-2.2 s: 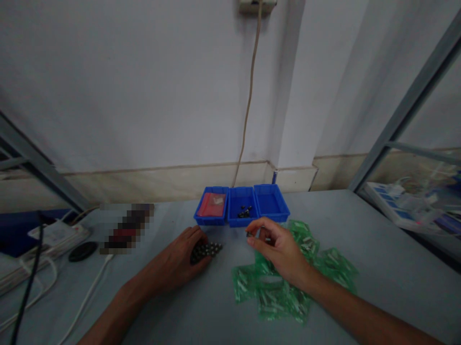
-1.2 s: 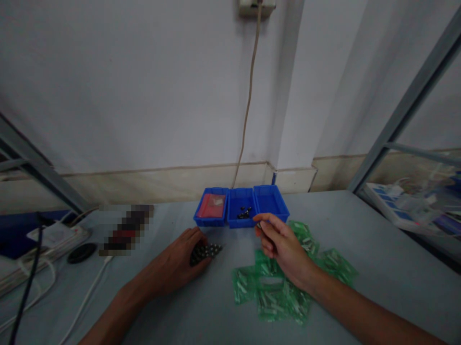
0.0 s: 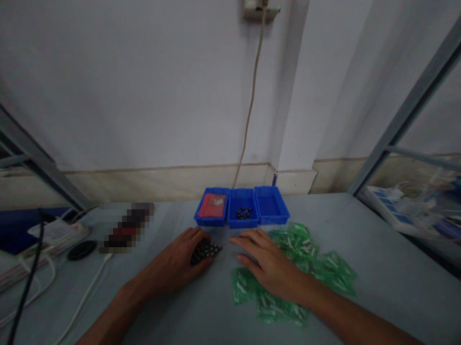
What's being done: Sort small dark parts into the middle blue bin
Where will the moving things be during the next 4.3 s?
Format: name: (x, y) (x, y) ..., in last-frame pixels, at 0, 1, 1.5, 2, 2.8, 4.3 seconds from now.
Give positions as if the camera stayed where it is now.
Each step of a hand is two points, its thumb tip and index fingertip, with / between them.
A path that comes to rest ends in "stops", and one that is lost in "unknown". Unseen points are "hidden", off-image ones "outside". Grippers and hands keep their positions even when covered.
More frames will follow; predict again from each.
small dark metal part: hidden (246, 243) (250, 232) (252, 230) (251, 230) (255, 228)
right hand: (240, 256)/(228, 239) (249, 247)/(248, 244) (251, 235)/(256, 235) (254, 229)/(253, 225) (251, 235)/(253, 229) (257, 222)/(255, 219)

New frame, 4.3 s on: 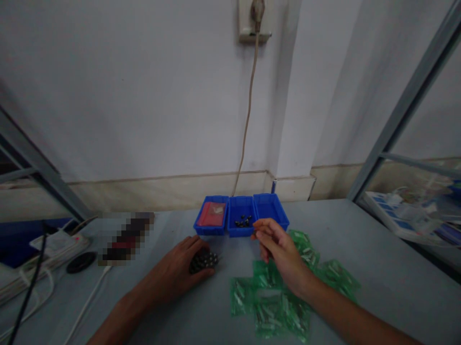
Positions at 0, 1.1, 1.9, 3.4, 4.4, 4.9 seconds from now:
left hand: (213, 269)/(210, 255) (209, 253)/(209, 257) stops
right hand: (256, 231)/(255, 228) (258, 234)/(255, 234) (253, 236)/(254, 233) (249, 240)/(249, 240) (258, 230)/(259, 246) (252, 238)/(253, 237)

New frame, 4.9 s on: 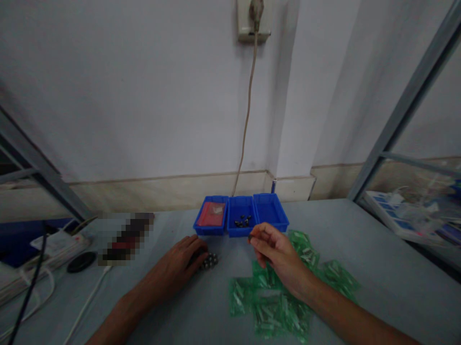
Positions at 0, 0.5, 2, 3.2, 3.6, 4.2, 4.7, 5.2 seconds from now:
small dark metal part: (251, 239) (253, 238) (252, 238) (261, 234) (258, 232) stops
right hand: (251, 239)/(252, 237) (254, 236)/(251, 237) (254, 233)/(253, 237) (262, 226)/(263, 245) (259, 228)/(258, 238) (255, 232)/(256, 233) stops

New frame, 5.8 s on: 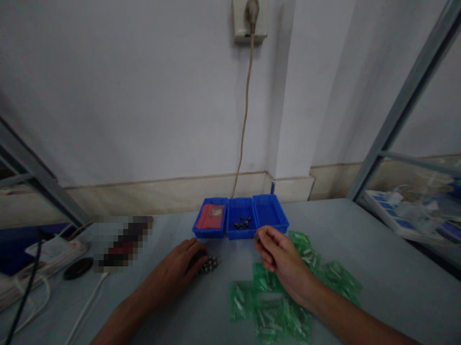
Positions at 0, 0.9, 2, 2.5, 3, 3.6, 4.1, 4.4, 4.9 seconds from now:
left hand: (207, 257)/(206, 260) (208, 257)/(207, 260) (208, 257)/(207, 260) (208, 257)/(207, 260) (208, 257)/(206, 260) (211, 261)/(209, 262) (216, 280)/(211, 258) stops

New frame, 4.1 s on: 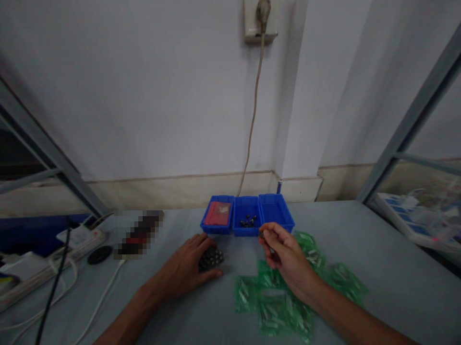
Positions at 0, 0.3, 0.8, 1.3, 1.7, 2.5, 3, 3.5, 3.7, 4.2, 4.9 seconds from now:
right hand: (262, 231)/(261, 233) (264, 230)/(262, 233) (260, 233)/(260, 233) (260, 233)/(259, 235) (261, 233)/(259, 235) (255, 238)/(255, 236) (258, 234)/(257, 237) (253, 239)/(254, 237) (254, 239)/(255, 236) (260, 234)/(256, 237) (258, 234)/(255, 236)

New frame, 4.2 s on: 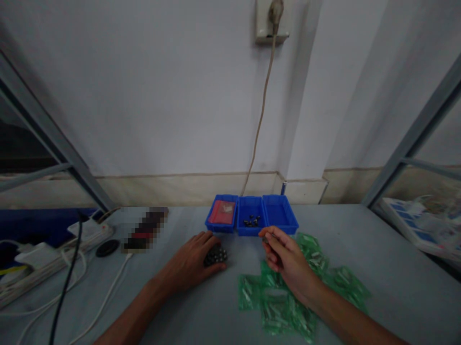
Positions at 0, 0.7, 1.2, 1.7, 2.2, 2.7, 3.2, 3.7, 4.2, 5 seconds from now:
right hand: (265, 234)/(261, 238) (264, 234)/(260, 236) (258, 240)/(256, 238) (262, 232)/(261, 239) (261, 236)/(259, 232) (259, 236)/(255, 240) (263, 233)/(258, 239) (265, 231)/(262, 231) (263, 234)/(261, 233) (265, 231)/(262, 236)

